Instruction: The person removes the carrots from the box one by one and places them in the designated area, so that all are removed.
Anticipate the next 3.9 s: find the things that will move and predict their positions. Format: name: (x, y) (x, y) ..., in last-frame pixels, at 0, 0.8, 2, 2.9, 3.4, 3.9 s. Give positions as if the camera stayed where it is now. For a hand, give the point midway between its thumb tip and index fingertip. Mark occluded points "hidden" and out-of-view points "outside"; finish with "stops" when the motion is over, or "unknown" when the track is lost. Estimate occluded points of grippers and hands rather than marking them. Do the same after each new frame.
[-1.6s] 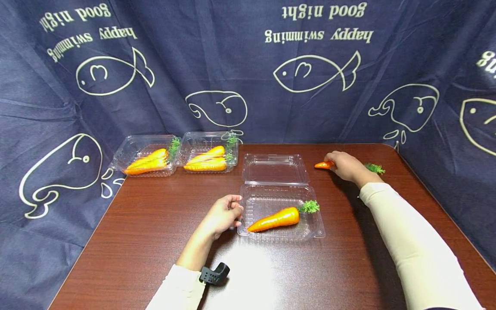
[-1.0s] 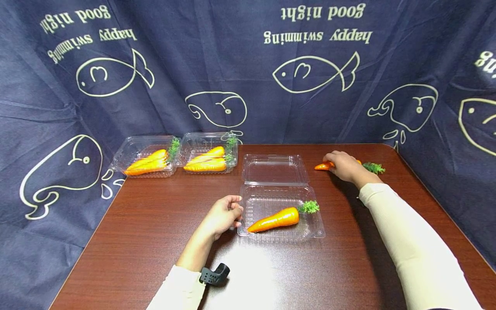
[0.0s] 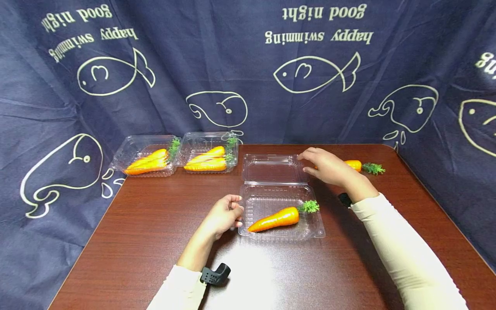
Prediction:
orange toy carrot with green leaves: (281, 218) (281, 218) (281, 218) (280, 217) (280, 212) (281, 207)
right hand: (305, 165) (280, 189) (270, 218) (272, 223) (274, 219) (274, 214)

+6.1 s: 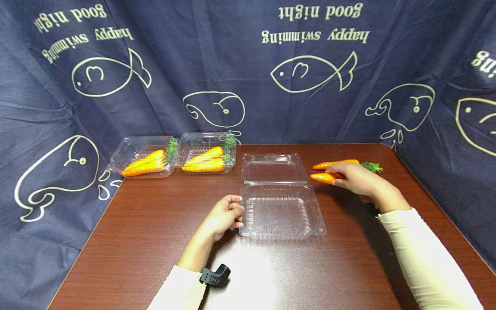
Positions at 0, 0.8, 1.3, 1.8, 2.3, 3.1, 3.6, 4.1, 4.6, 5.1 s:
open clear plastic clamshell box: (279, 196) (279, 196) (279, 196) (279, 196) (279, 196) (274, 186) (272, 179) stops
left hand: (247, 206) (247, 206) (247, 206) (247, 206) (248, 205) (244, 195) (243, 187) (244, 183) (236, 174) (212, 155)
right hand: (335, 180) (342, 178) (342, 176) (340, 174) (336, 173) (328, 179) (318, 178) (310, 177) stops

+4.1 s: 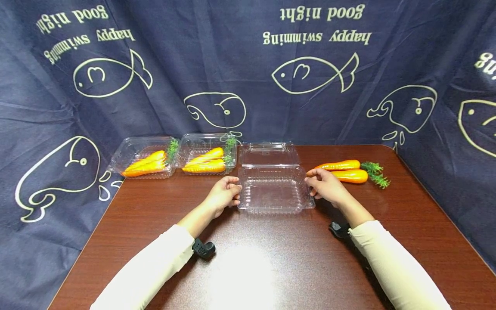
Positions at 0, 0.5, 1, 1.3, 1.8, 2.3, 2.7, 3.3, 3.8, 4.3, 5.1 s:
closed clear plastic box with two carrots: (207, 154) (207, 154) (207, 154) (207, 154) (207, 154) (207, 154) (207, 154) (207, 156) (207, 162) (205, 168) (200, 189)
left hand: (245, 184) (237, 175) (213, 156) (206, 151) (197, 145) (201, 141) (210, 141) (213, 147) (212, 153) (209, 161) (202, 184)
right hand: (311, 179) (309, 178) (311, 177) (312, 174) (311, 158) (301, 148) (302, 149) (307, 153) (308, 163) (304, 171) (304, 172)

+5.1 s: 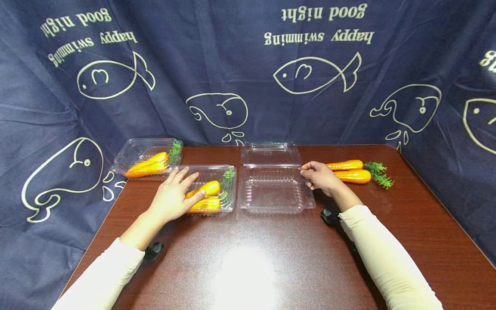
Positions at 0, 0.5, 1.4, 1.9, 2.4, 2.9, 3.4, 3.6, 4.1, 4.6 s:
open clear plastic clamshell box: (274, 177) (272, 177) (261, 175) (255, 175) (249, 175) (234, 176) (218, 176) (215, 177) (213, 177) (208, 178)
closed clear plastic box with two carrots: (202, 189) (198, 204) (186, 222) (180, 230) (177, 234) (177, 234) (179, 234) (179, 234) (182, 236) (185, 239)
left hand: (205, 184) (199, 200) (185, 219) (179, 226) (177, 230) (177, 230) (177, 230) (178, 231) (181, 233) (184, 235)
right hand: (306, 172) (304, 172) (292, 168) (286, 168) (281, 168) (267, 169) (251, 169) (248, 170) (246, 172) (241, 173)

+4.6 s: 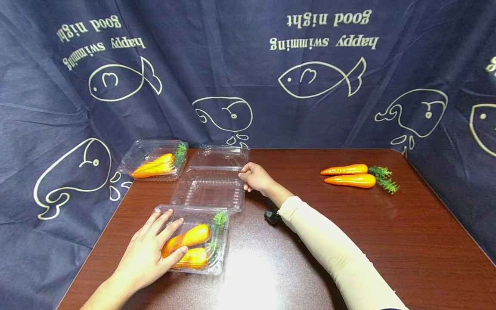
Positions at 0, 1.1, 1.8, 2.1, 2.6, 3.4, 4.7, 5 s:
closed clear plastic box with two carrots: (189, 239) (199, 240) (216, 241) (227, 240) (255, 241) (288, 239) (294, 240) (294, 239)
left hand: (189, 235) (200, 238) (220, 245) (230, 246) (259, 245) (293, 243) (240, 216) (231, 216)
right hand: (245, 175) (238, 174) (258, 176) (265, 179) (276, 186) (297, 192) (303, 207) (303, 207)

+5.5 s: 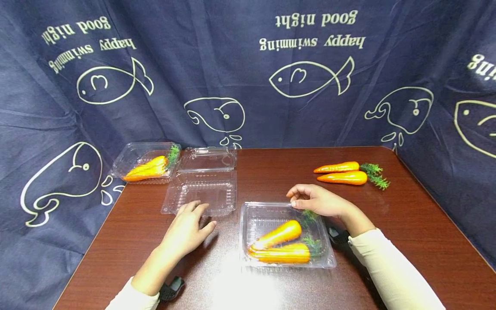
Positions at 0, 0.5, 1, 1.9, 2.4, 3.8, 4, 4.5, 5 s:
closed clear plastic box with two carrots: (285, 234) (279, 219) (276, 208) (276, 202) (276, 202) (281, 201) (280, 201) stops
left hand: (216, 214) (242, 219) (243, 214) (241, 211) (241, 213) (250, 214) (250, 215) (250, 219) (251, 220)
right hand: (295, 202) (291, 189) (287, 177) (319, 172) (321, 200) (323, 204) (323, 205) (321, 206) (318, 208)

